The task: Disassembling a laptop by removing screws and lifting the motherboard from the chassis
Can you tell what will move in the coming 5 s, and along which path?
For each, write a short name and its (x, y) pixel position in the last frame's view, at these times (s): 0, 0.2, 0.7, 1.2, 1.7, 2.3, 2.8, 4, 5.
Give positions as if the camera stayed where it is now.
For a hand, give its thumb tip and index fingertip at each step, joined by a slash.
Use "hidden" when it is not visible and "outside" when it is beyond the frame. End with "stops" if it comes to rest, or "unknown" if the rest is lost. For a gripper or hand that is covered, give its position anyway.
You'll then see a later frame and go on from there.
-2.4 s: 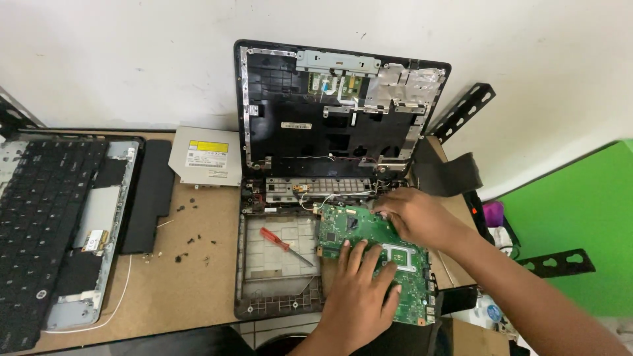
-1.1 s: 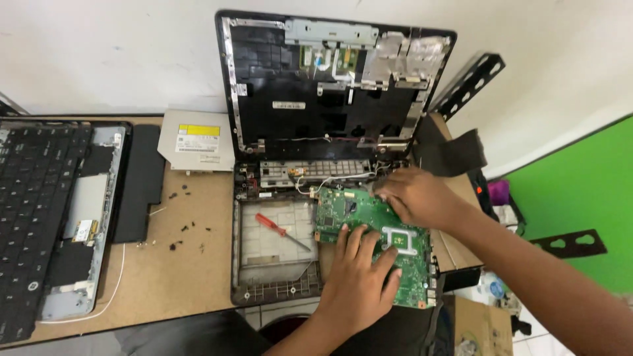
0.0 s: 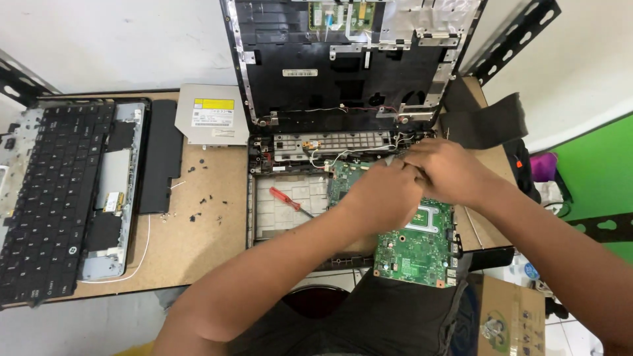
left hand: (414, 199)/(408, 196) (406, 194)/(402, 180) (402, 181)/(393, 173) (394, 179)/(388, 169) (398, 178)/(390, 172) stops
right hand: (416, 180)/(417, 176) (408, 174)/(412, 170) (416, 172)/(414, 176) (406, 176)/(406, 173) (411, 170)/(405, 174) (407, 176)/(406, 173) (410, 170)/(413, 174) (410, 171)/(408, 171) (423, 167)/(415, 166)

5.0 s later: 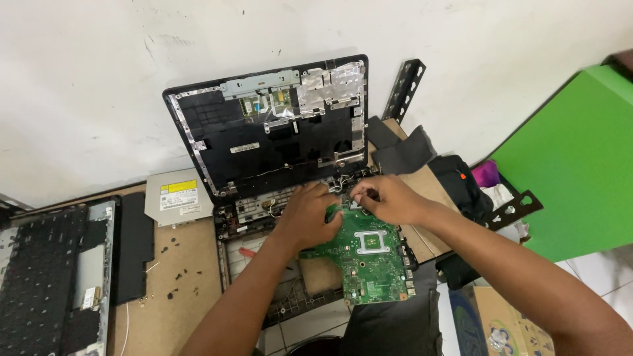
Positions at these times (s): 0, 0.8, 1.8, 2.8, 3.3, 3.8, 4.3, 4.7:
green laptop motherboard: (360, 245) (358, 245) (354, 247) (346, 246) stops
left hand: (342, 212)/(338, 207) (322, 196)/(331, 198) (289, 189)/(293, 192) (290, 212)/(295, 207) (288, 202)/(293, 204) (280, 196)/(287, 192) (274, 202)/(286, 192) (267, 199)/(271, 195)
right hand: (357, 199)/(352, 200) (343, 201)/(339, 204) (320, 208)/(318, 207) (306, 206)/(305, 210) (305, 209)/(304, 214) (302, 210)/(303, 213) (297, 213)/(299, 214) (297, 209)/(298, 214)

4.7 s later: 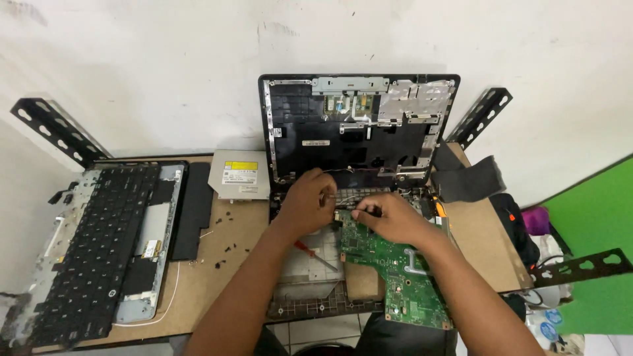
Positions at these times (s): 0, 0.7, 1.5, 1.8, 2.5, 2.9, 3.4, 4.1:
left hand: (327, 197)/(333, 194) (327, 213)/(329, 218) (333, 209)/(332, 215) (335, 204)/(337, 212) (335, 210)/(334, 214) (331, 217)/(328, 221) (320, 212)/(317, 219) (331, 214)/(323, 221)
right hand: (355, 214)/(354, 219) (355, 216)/(357, 217) (347, 216)/(341, 209) (347, 215)/(342, 209) (343, 219)/(338, 213) stops

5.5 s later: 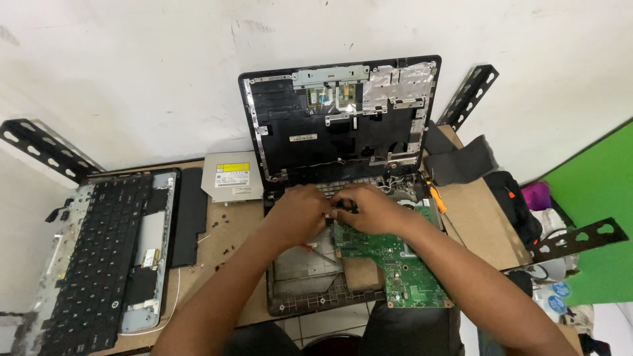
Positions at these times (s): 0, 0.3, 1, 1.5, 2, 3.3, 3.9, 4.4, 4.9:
left hand: (322, 213)/(324, 217) (321, 217)/(325, 220) (322, 217)/(322, 222) (321, 216)/(324, 219) (320, 213)/(325, 209) (322, 212)/(324, 213) (330, 214)/(326, 213) (330, 204)/(331, 202) (320, 209)/(328, 206)

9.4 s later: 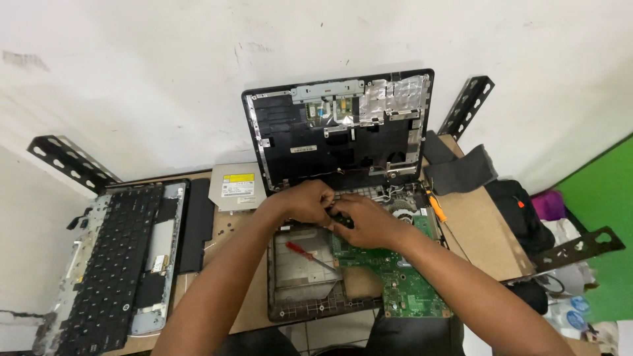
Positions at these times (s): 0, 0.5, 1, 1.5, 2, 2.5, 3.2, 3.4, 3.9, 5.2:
left hand: (331, 219)/(320, 209) (331, 220)/(322, 211) (321, 219)/(318, 212) (316, 216)/(320, 212) (324, 224)/(324, 224) (315, 227)/(323, 228) (312, 224)/(323, 218) (311, 226)/(323, 220) (323, 229)/(323, 225) (328, 225)/(328, 221)
right hand: (330, 225)/(332, 218) (330, 228)/(332, 219) (331, 224)/(333, 216) (331, 222)/(333, 214) (331, 223)/(331, 214) (331, 225)/(333, 215) (330, 228)/(332, 218) (331, 226)/(332, 217) (331, 227)/(331, 218) (407, 216)/(402, 209)

